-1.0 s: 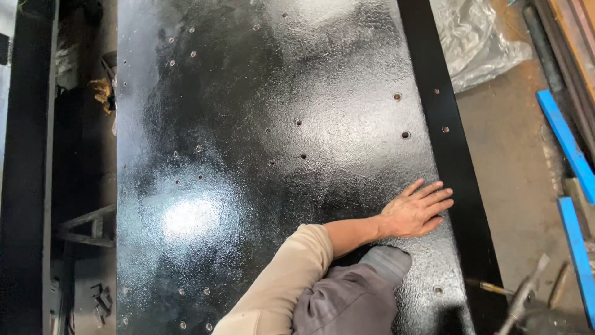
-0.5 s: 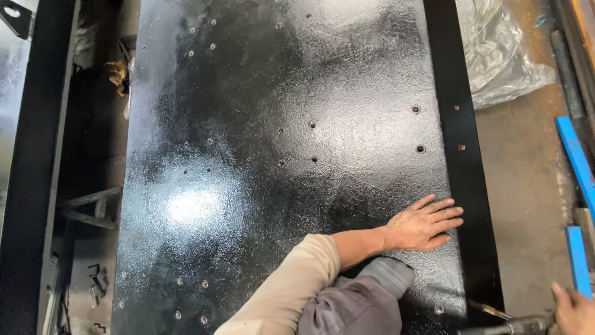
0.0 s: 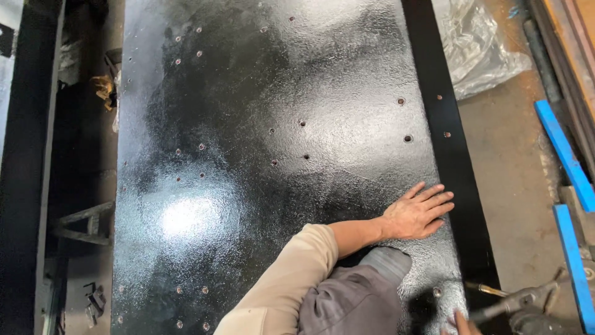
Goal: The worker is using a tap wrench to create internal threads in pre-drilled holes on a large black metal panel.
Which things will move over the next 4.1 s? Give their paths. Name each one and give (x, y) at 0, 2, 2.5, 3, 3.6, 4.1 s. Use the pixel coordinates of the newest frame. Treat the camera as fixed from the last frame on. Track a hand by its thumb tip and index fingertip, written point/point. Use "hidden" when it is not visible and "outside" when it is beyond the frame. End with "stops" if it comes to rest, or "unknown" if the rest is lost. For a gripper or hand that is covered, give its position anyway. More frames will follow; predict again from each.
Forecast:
steel tap wrench with gold tap: (519, 301) hidden hidden (505, 293) stops

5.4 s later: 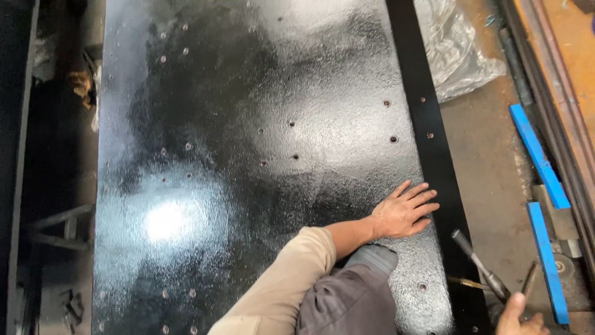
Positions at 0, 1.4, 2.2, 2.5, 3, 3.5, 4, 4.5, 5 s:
steel tap wrench with gold tap: (496, 286) (496, 280) (500, 297) (505, 289) (499, 297) (489, 293) (499, 285) (500, 288) (506, 265)
right hand: (513, 303)/(537, 318) (511, 290)/(512, 316) (492, 313)/(491, 294) (490, 301)/(523, 289) (511, 293)/(517, 284) (497, 301)/(485, 281) (511, 288)/(502, 284) (512, 288)/(523, 294) (499, 279)/(512, 265)

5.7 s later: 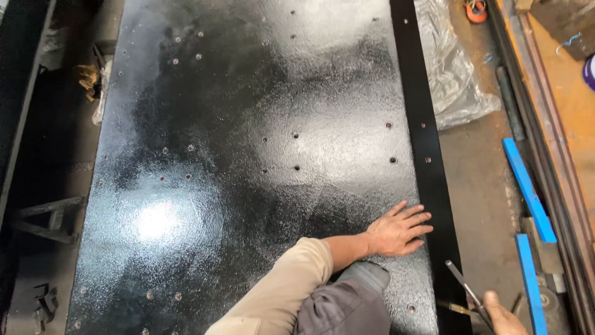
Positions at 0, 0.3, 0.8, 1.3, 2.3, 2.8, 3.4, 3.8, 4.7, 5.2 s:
steel tap wrench with gold tap: (483, 311) (481, 306) (486, 303) (470, 311) (491, 306) (458, 285) (458, 283) (457, 287) (458, 293) (475, 316)
left hand: (419, 244)/(429, 227) (419, 246)/(429, 230) (419, 245)/(428, 228) (409, 241)/(420, 227) (462, 319)/(446, 321) (445, 285)/(431, 274) (441, 278)/(435, 266) (443, 283)/(432, 265) (460, 283)/(440, 268) (419, 255)/(420, 241)
right hand: (488, 291)/(478, 299) (494, 289)/(477, 293) (475, 314)/(472, 298) (474, 315)/(466, 298) (495, 299)/(524, 289) (466, 299)/(460, 279) (448, 285)/(455, 281) (446, 288)/(450, 281) (444, 304)/(447, 300) outside/(484, 310)

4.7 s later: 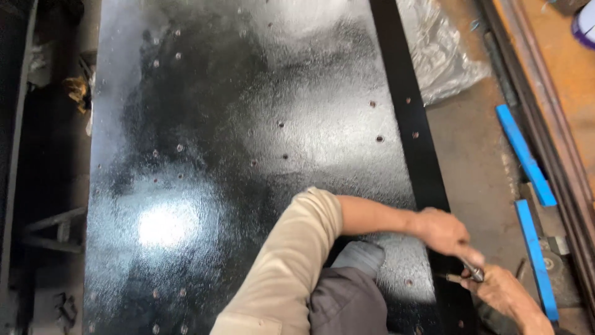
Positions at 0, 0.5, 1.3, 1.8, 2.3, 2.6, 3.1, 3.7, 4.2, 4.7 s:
steel tap wrench with gold tap: (475, 272) (496, 294) (530, 316) (533, 316) (552, 328) (536, 331) (524, 333) (549, 331) (548, 324) (561, 317)
left hand: (473, 261)/(453, 248) (429, 237)/(429, 223) (435, 209)/(443, 192) (462, 222)/(470, 207) outside outside (500, 309)/(487, 318) outside (489, 324)/(489, 327) (464, 203)/(467, 190)
right hand: (463, 285)/(465, 279) (513, 314)/(504, 286) (507, 311)/(523, 308) (523, 324)/(531, 319) (536, 304)/(544, 321) outside/(557, 312) outside/(517, 329) (529, 310)/(533, 318) (558, 325)/(565, 327) (480, 295)/(497, 286)

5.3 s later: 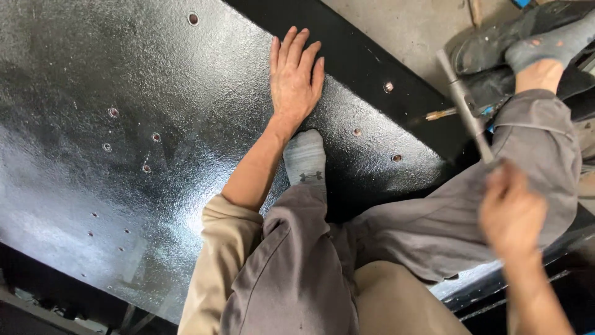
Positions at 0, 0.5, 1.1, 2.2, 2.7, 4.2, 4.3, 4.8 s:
steel tap wrench with gold tap: (466, 107) (466, 108) (470, 101) (468, 109) (484, 104) (470, 106) (466, 97) (455, 112)
left hand: (320, 60)/(316, 44) (317, 64)/(314, 48) (318, 65)/(314, 48) (317, 71)/(312, 54) (317, 70)/(314, 52) (312, 65)/(308, 46) (311, 69)/(308, 51) (307, 72)/(305, 55)
right hand: (497, 176)/(503, 164) (455, 18)/(468, 4) (399, 180)/(396, 151) (401, 179)/(417, 177) (532, 52)/(541, 50) (512, 165)/(515, 158) (469, 177)/(486, 157) (378, 162)/(386, 159)

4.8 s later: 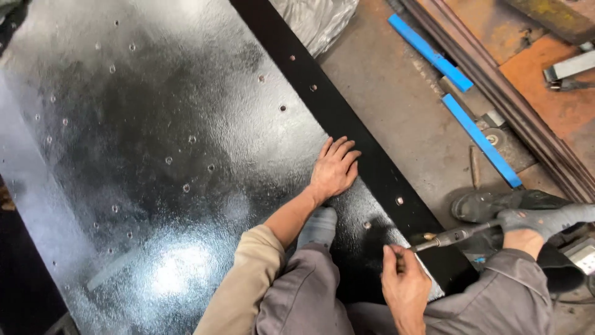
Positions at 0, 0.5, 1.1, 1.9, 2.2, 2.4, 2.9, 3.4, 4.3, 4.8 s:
steel tap wrench with gold tap: (456, 235) (453, 235) (456, 226) (465, 241) (459, 235) (461, 233) (468, 239) (466, 232) (443, 228) (473, 241)
right hand: (387, 249)/(393, 250) (514, 280)/(521, 286) (429, 290)/(435, 288) (481, 213)/(484, 228) (447, 239)/(444, 236) (473, 265)/(479, 256) (493, 236)/(504, 236) (457, 266)/(446, 253) (426, 231)/(433, 215) (496, 281)/(515, 268)

